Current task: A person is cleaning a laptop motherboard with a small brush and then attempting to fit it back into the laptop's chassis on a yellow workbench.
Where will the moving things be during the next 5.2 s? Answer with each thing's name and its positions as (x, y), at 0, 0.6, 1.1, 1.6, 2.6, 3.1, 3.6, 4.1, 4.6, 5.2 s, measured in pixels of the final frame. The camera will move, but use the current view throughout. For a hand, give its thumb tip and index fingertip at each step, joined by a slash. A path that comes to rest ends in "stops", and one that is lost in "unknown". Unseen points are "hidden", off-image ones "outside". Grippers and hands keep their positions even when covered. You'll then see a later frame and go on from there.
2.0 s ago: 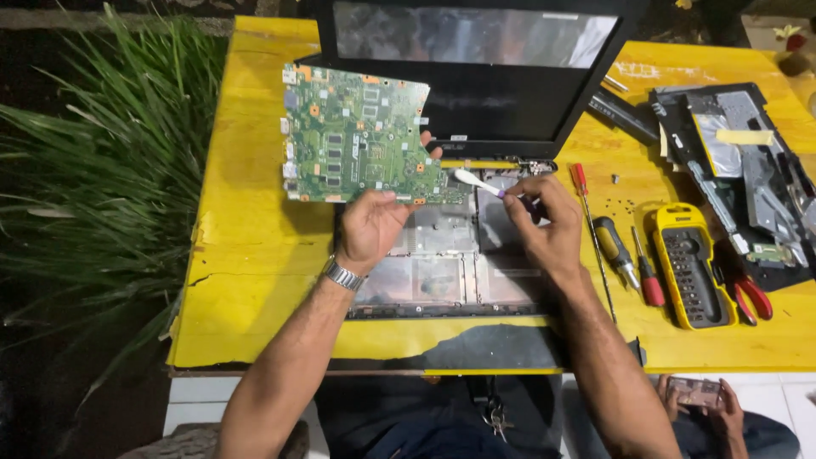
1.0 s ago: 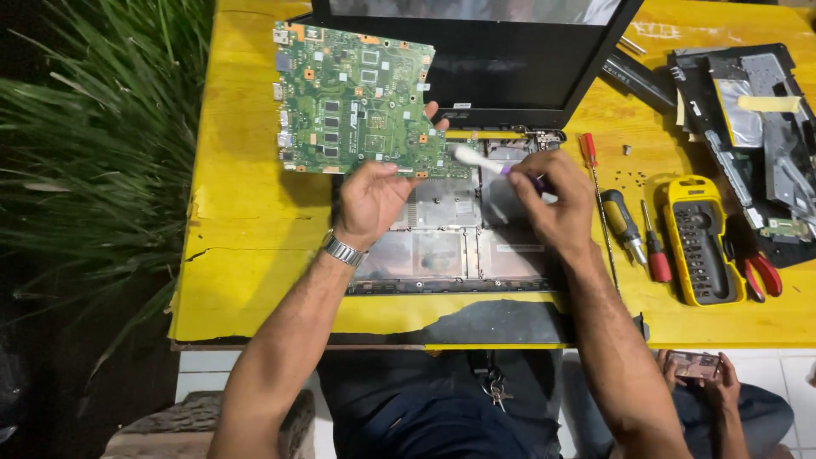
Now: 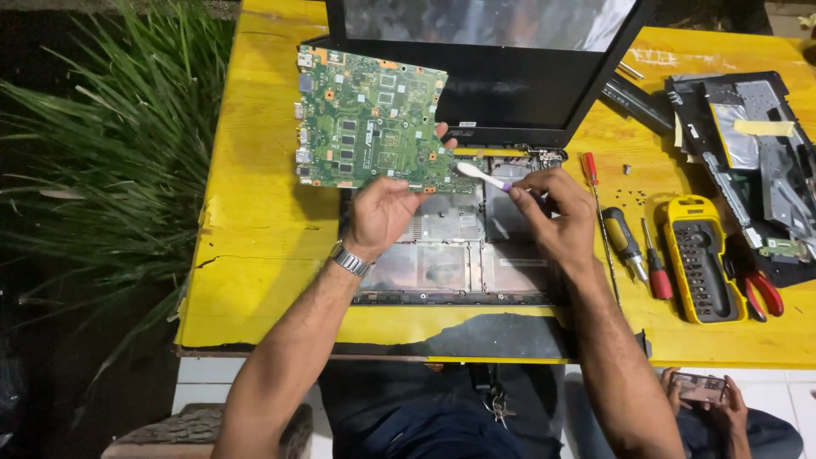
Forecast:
green laptop motherboard: (375, 125) (374, 124) (399, 128) (417, 142) (450, 184) (456, 184) (462, 191) (472, 199) (465, 198) (460, 194)
purple and white toothbrush: (505, 186) (487, 191) (463, 196) (514, 146) (457, 176) (491, 157) (514, 140) (503, 157) (503, 163) (552, 156)
left hand: (401, 184)/(432, 130) (394, 166)/(434, 156) (412, 187)/(430, 190) (433, 215)/(422, 238) (448, 238)/(437, 250) (439, 242)/(443, 245) (437, 248)/(447, 247) (451, 255)/(459, 255) (445, 246)/(444, 254) (433, 245)/(442, 247)
right hand: (512, 190)/(514, 188) (499, 194)/(503, 197) (473, 200)/(473, 194) (523, 155)/(525, 146) (480, 180)/(469, 180) (508, 164)/(501, 157) (523, 146)/(523, 140) (515, 161)/(516, 155) (515, 166)/(514, 163) (561, 163)/(565, 158)

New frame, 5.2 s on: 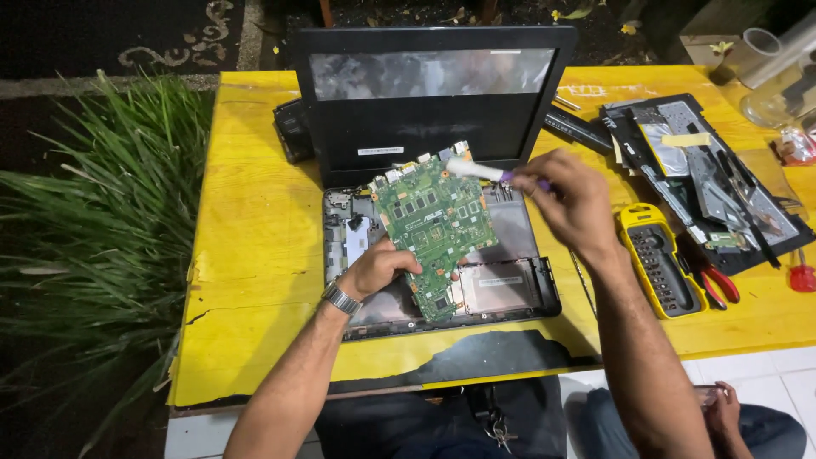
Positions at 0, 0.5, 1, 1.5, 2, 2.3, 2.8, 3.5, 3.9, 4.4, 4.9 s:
green laptop motherboard: (433, 222) (419, 203) (411, 188) (404, 180) (424, 159) (423, 157) (426, 149) (427, 156) (437, 144) (428, 146) (423, 150)
purple and white toothbrush: (506, 177) (573, 177) (557, 201) (554, 220) stops
left hand: (414, 273)/(423, 273) (403, 257)/(416, 260) (408, 247)/(419, 252) (414, 242)/(422, 209) (406, 205)/(417, 208) (408, 208)/(417, 210) (402, 206)/(414, 215) (405, 206)/(412, 202) (408, 200)/(402, 192) (406, 195)/(403, 191) (400, 196)/(399, 194)
right hand: (516, 182)/(518, 178) (574, 192)/(585, 178) (554, 223)/(562, 213) (475, 238)/(468, 229) (471, 231)/(477, 228) (472, 227)/(479, 217) (467, 227)/(476, 216) (469, 220)/(478, 212) (472, 216)/(480, 210) (466, 220)/(474, 212) (461, 221)/(469, 213)

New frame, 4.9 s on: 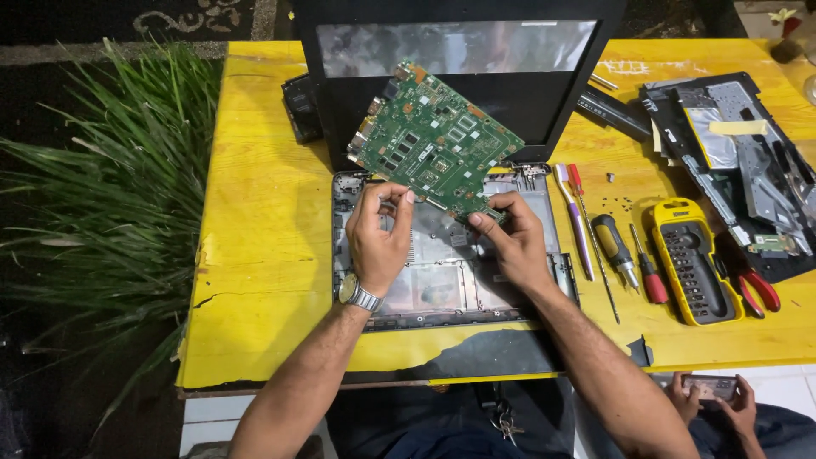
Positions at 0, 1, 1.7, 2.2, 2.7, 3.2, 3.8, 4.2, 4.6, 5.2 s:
green laptop motherboard: (433, 140) (442, 133) (479, 112) (526, 96) (536, 96) (538, 96) (530, 96) stops
left hand: (406, 191)/(404, 189) (405, 188)/(383, 186) (418, 195)/(426, 219) (500, 177)/(478, 169) (501, 162)/(493, 160) (495, 169)/(492, 163) (499, 167)/(486, 164) stops
right hand: (472, 218)/(482, 210) (477, 216)/(484, 210) (499, 204)/(508, 197) (521, 189)/(532, 182) (520, 195)/(532, 189) (522, 194)/(537, 191) (513, 197)/(529, 190) (500, 203)/(525, 188) stops

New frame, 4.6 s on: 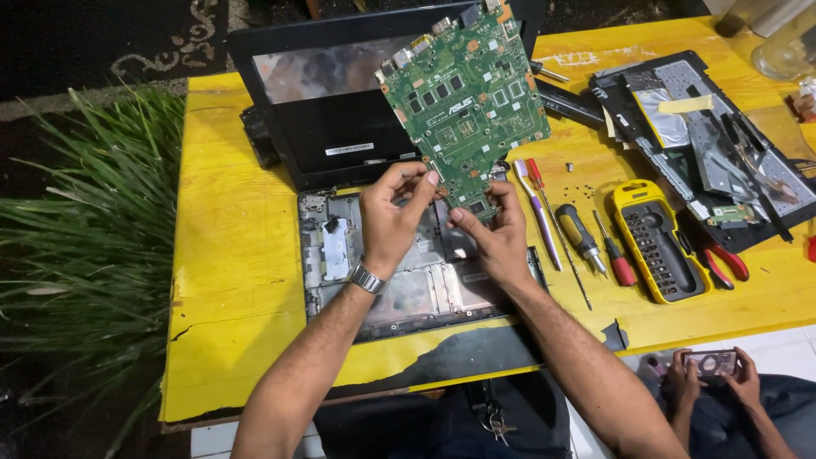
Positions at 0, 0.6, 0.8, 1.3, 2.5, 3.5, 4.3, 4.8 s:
green laptop motherboard: (465, 99) (464, 103) (464, 107) (470, 107) (457, 115) (420, 166) (398, 125) (406, 116)
left hand: (432, 176)/(429, 173) (437, 175)/(429, 175) (436, 175)/(431, 176) (431, 179)/(435, 180) (406, 163)/(414, 173) (493, 231)/(431, 148) (417, 196)/(440, 201) (318, 174)/(360, 180)
right hand: (458, 210)/(480, 191) (456, 211)/(476, 192) (460, 211)/(479, 192) (465, 211)/(485, 191) (461, 218)/(479, 198) (477, 221)/(469, 210) (474, 215)/(480, 185) (487, 204)/(494, 176)

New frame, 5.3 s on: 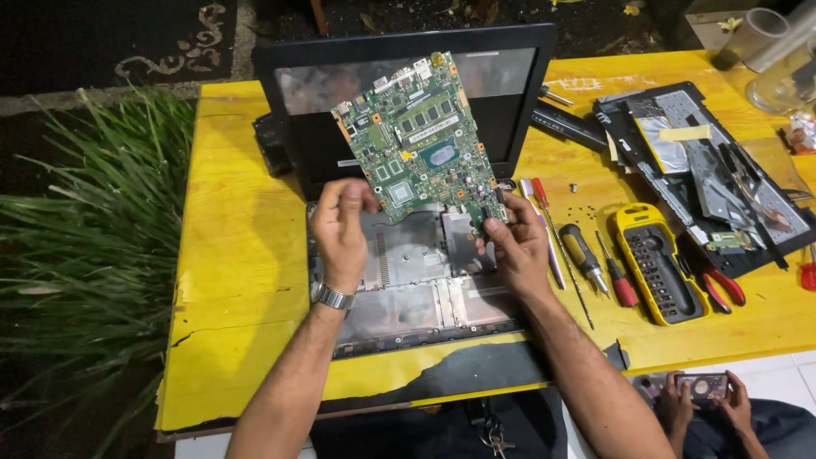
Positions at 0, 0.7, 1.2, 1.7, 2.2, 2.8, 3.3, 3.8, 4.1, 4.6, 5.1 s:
green laptop motherboard: (411, 142) (408, 157) (406, 157) (405, 153) (409, 151) (436, 183) (458, 181) (456, 187) (458, 186) (462, 174) (468, 175)
left hand: (351, 181)/(372, 191) (355, 197)/(370, 196) (352, 189)/(355, 188) (346, 185)/(350, 186) (350, 184)/(351, 187) (375, 196)/(375, 175) (401, 208)/(399, 188) (383, 202)/(394, 201) (395, 208)/(400, 199) (403, 213)/(401, 188) (417, 225)/(403, 188)
right hand: (493, 221)/(501, 194) (503, 213)/(504, 187) (516, 205)/(507, 185) (530, 206)/(506, 190) (511, 207)/(503, 190) (543, 190)/(532, 198) (483, 228)/(496, 230) (479, 229)/(483, 230) (482, 226)/(483, 223) (486, 227)/(488, 206) (490, 222)/(492, 206)

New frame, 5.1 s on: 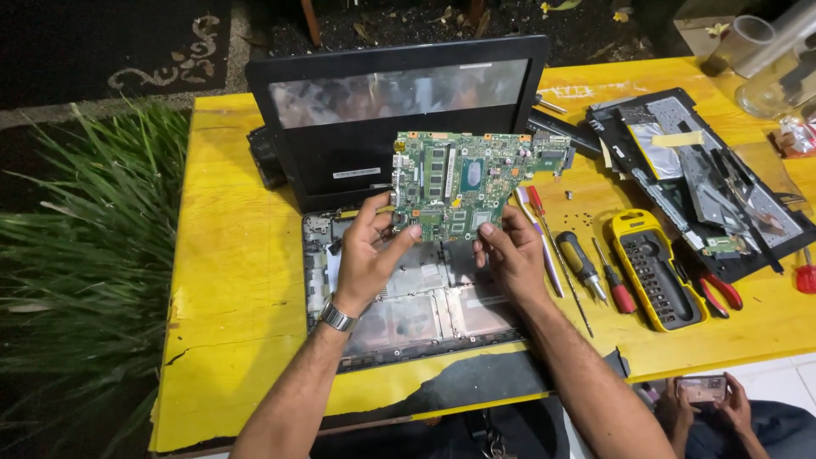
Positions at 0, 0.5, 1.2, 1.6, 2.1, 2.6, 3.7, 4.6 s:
green laptop motherboard: (464, 182) (463, 180) (451, 187) (454, 186) (468, 200) (468, 199) (447, 187) (462, 191)
left hand: (415, 232)/(400, 196) (411, 223)/(400, 194) (418, 215)/(394, 196) (418, 220)/(402, 207) (427, 230)/(414, 208) (433, 235)/(415, 195) (413, 231)/(395, 187) (441, 251)/(449, 251)
right hand: (488, 228)/(489, 212) (488, 226)/(490, 212) (481, 234)/(480, 219) (482, 229)/(485, 216) (478, 222)/(490, 235) (495, 218)/(496, 238) (483, 219)/(483, 229) (487, 259)/(492, 268)

